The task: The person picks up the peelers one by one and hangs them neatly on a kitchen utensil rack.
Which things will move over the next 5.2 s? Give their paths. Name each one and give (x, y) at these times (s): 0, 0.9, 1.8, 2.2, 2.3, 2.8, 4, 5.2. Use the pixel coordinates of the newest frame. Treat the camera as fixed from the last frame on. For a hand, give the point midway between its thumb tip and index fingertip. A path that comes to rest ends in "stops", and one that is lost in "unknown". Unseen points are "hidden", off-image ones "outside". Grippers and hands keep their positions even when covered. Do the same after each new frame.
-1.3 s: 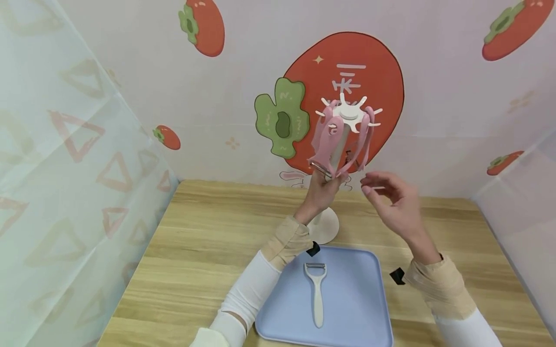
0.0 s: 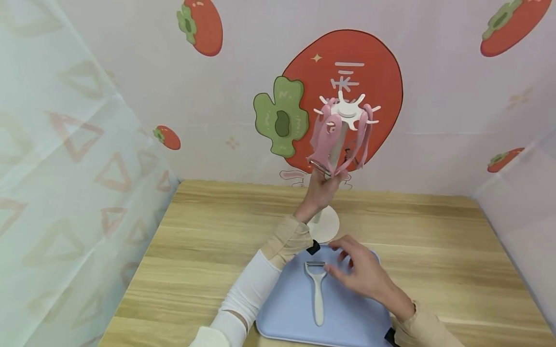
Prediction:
white Y-shaped peeler: (318, 286) (317, 286) (328, 281) (332, 277) (332, 278) (342, 263) (363, 234) (380, 204)
right hand: (321, 259) (308, 279) (323, 280) (327, 281) (328, 281) (340, 270) (357, 236) (374, 206)

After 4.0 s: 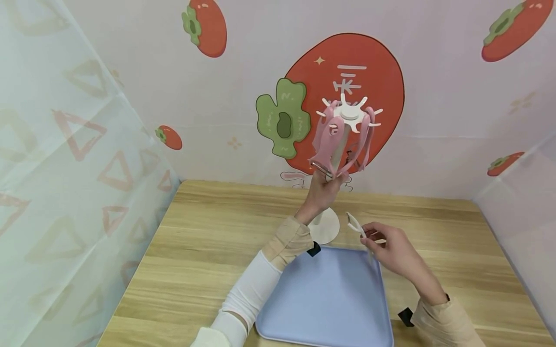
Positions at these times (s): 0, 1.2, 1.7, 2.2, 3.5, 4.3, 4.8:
white Y-shaped peeler: (364, 236) (381, 206) (383, 191) hidden (389, 136) (376, 122) (370, 118)
right hand: (357, 238) (375, 208) (376, 192) unknown

